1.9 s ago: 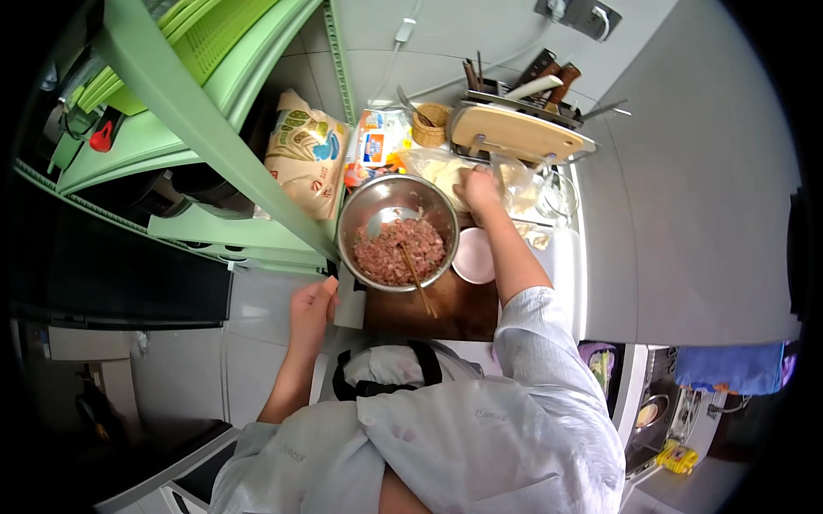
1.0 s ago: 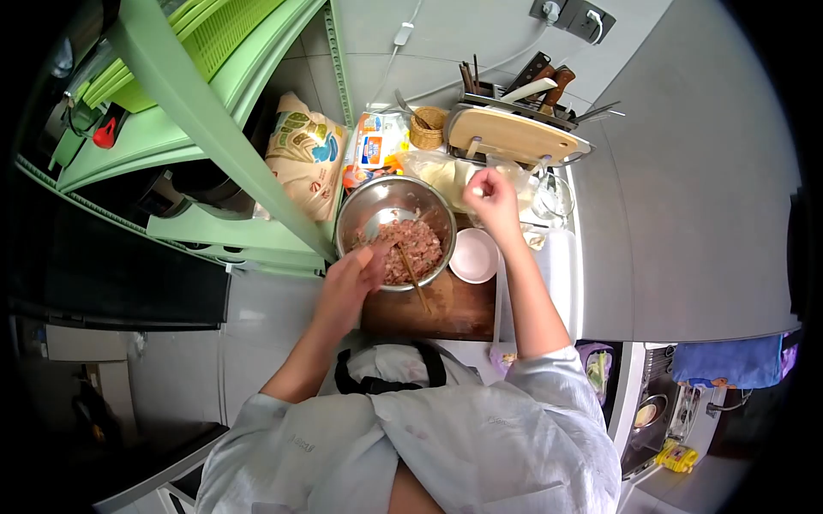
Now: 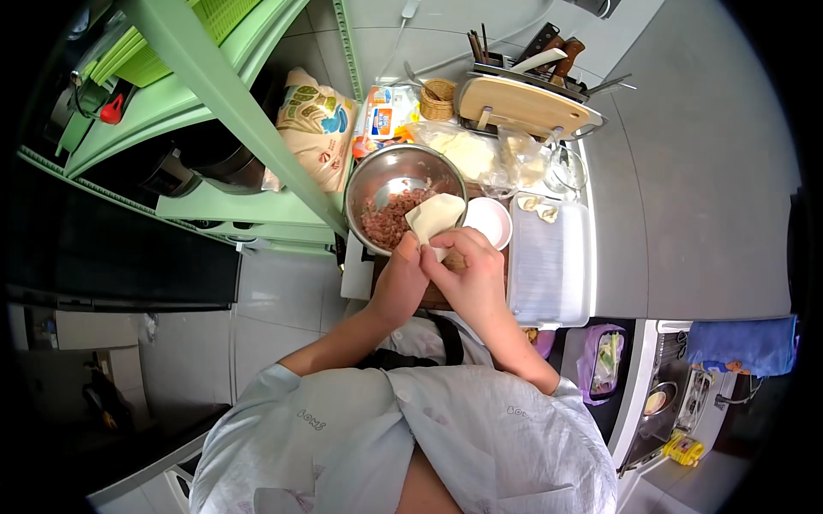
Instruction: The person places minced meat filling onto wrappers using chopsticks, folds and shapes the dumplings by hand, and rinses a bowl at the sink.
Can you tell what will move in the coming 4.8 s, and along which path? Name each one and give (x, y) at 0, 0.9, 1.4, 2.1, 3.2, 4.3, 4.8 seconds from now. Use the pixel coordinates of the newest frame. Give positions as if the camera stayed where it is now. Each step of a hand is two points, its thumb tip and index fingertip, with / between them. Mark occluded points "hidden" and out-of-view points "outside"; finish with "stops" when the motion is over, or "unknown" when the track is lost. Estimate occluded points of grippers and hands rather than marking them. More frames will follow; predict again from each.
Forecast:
square dumpling wrapper: (435, 216) (416, 247) (387, 237) (327, 245) (310, 251) (358, 226) (361, 231)
square dumpling wrapper: (440, 248) (460, 150) (462, 154) hidden hidden hidden hidden
pair of wooden chopsticks: (421, 240) (421, 240) (421, 240) (453, 207) (432, 184) (437, 238) (423, 236)
left hand: (411, 231)/(442, 213) (390, 228)/(412, 219) (354, 231)/(388, 214) (313, 249)/(334, 227) (277, 249)/(304, 227) (327, 218)/(364, 196) (330, 209)/(372, 192)
right hand: (430, 252)/(439, 243) (477, 134)/(477, 136) (455, 238)/(446, 215) (489, 191)/(468, 207) (465, 166)/(445, 180) (516, 216)/(490, 228) (517, 220)/(479, 232)

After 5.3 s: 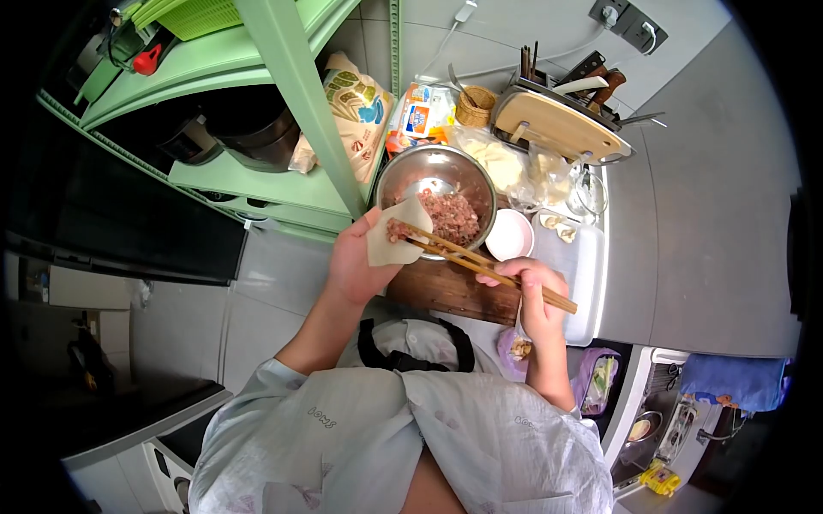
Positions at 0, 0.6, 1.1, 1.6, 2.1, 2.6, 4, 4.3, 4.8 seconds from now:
square dumpling wrapper: (397, 233) (376, 243) (368, 244) (377, 237) (406, 226) (370, 219) (366, 230) (391, 225) (403, 225)
pair of wooden chopsticks: (485, 266) (477, 202) (451, 188) (481, 198) (483, 242) (504, 224) (461, 191) (473, 241) (488, 254)
left hand: (374, 209)/(408, 200) (353, 221)/(383, 213) (348, 223)/(374, 213) (358, 217)/(383, 210) (388, 206)/(412, 196) (349, 207)/(372, 197) (342, 216)/(368, 204) (371, 206)/(399, 191) (380, 203)/(408, 192)
right hand: (529, 267)/(503, 271) (498, 191)/(482, 199) (459, 175)/(456, 187) (513, 190)/(490, 195) (524, 233)/(496, 242) (524, 215)/(505, 222) (506, 186)/(480, 193) (517, 230)/(489, 239) (536, 252)/(500, 259)

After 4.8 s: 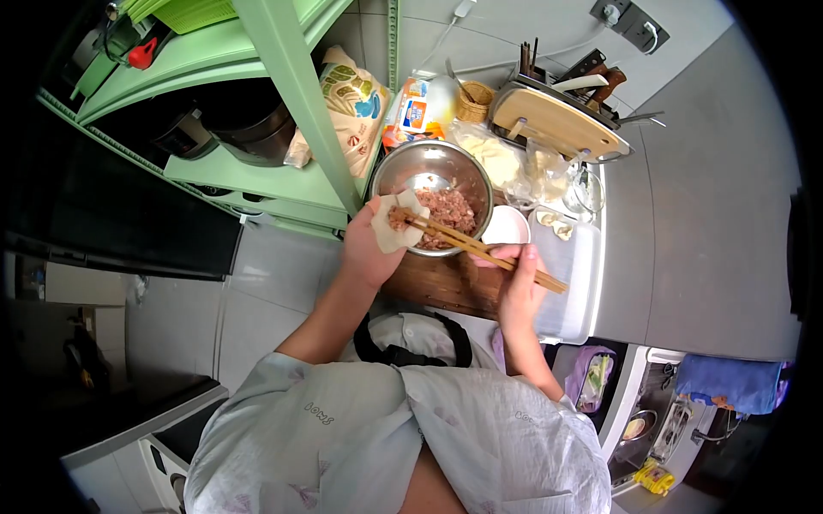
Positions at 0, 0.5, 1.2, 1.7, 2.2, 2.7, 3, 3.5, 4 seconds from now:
square dumpling wrapper: (399, 221) (402, 223) (395, 217) (355, 230) (344, 230) (388, 224) (386, 222) (406, 238) (420, 232)
pair of wooden chopsticks: (485, 252) (489, 255) (487, 257) (464, 192) (462, 188) (463, 261) (497, 249) (467, 249) (467, 249)
left hand: (376, 198)/(404, 187) (378, 199)/(410, 187) (368, 194)/(398, 182) (329, 214)/(354, 203) (318, 217)/(341, 206) (365, 202)/(391, 194) (364, 201)/(392, 189) (388, 208)/(423, 208) (398, 203)/(432, 199)
right hand: (533, 250)/(497, 256) (540, 254)/(504, 256) (540, 267)/(508, 263) (472, 182)/(469, 193) (487, 176)/(467, 185) (505, 266)/(477, 266) (515, 251)/(495, 252) (505, 263)/(504, 240) (476, 275)/(516, 234)

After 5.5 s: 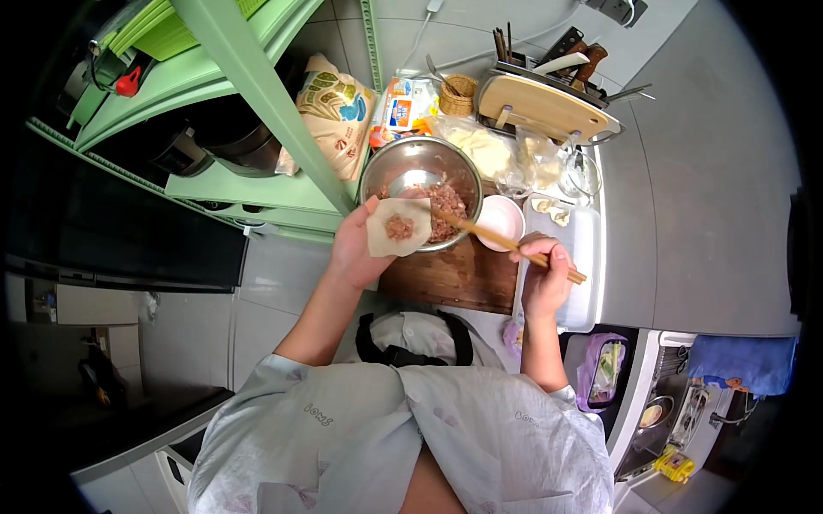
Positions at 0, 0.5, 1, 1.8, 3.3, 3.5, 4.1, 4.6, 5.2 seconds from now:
square dumpling wrapper: (399, 227) (399, 235) (433, 244) (415, 234) (424, 217) (427, 219) (429, 222) (431, 224) (441, 232)
pair of wooden chopsticks: (508, 244) (469, 249) stops
left hand: (373, 197)/(409, 192) (379, 206)/(412, 204) (416, 207)/(455, 216) (389, 199)/(430, 201) (394, 191)/(430, 176) (398, 190)/(436, 177) unknown
right hand: (552, 244)/(518, 250) (482, 255)/(491, 230) (507, 234)/(510, 230) (497, 238)/(504, 239) (498, 239)/(503, 241) (484, 264)/(487, 259) (501, 236)/(508, 237) (511, 239)/(512, 237) (486, 280)/(491, 272)

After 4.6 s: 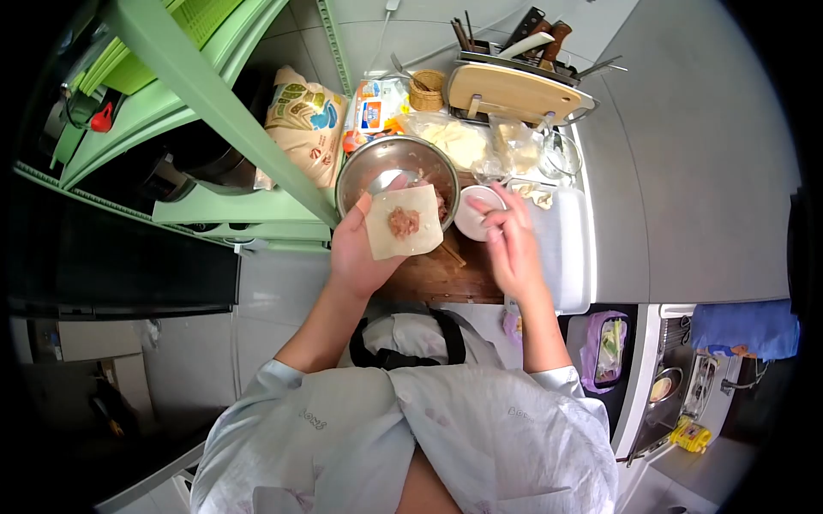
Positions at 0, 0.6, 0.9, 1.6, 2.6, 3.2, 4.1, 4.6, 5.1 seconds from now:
square dumpling wrapper: (404, 222) (414, 229) (415, 228) (440, 260) (457, 272) (439, 264) (450, 263) (464, 260) (464, 253)
left hand: (369, 194)/(408, 177) (382, 195)/(420, 179) (384, 197)/(424, 180) (443, 270)/(468, 246) (441, 274)/(451, 268) (437, 257)/(440, 255) (440, 250)/(441, 247) (450, 262)/(455, 258) (444, 264)/(446, 268)
right hand: (486, 228)/(487, 226) (464, 272)/(467, 264) (464, 269)/(463, 253) (449, 256)/(451, 246) (456, 278)/(458, 257) (458, 273)/(459, 269) (467, 279)/(470, 270) (470, 256)/(469, 253) (481, 245)/(480, 248)

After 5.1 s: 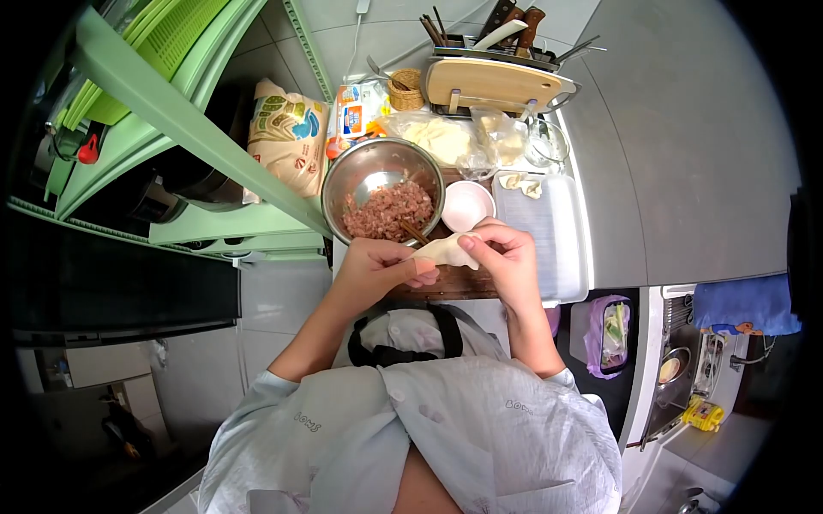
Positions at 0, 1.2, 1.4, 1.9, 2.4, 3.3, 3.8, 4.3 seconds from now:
square dumpling wrapper: (446, 252) (447, 245) (443, 247) (429, 227) (433, 226) (461, 243) (557, 187) (550, 186)
left hand: (426, 265)/(430, 268) (429, 253)/(435, 235) (435, 255)/(439, 237) (419, 229)/(424, 213) (423, 236)/(428, 219) (445, 238)/(454, 229) (397, 226)/(409, 216) (356, 224)/(368, 223)
right hand: (463, 242)/(463, 245) (467, 248)/(465, 238) (465, 249)/(461, 238) (451, 237)/(452, 227) (442, 240)/(437, 226) (467, 251)/(465, 252) (562, 199)/(558, 209) (533, 197)/(526, 206)

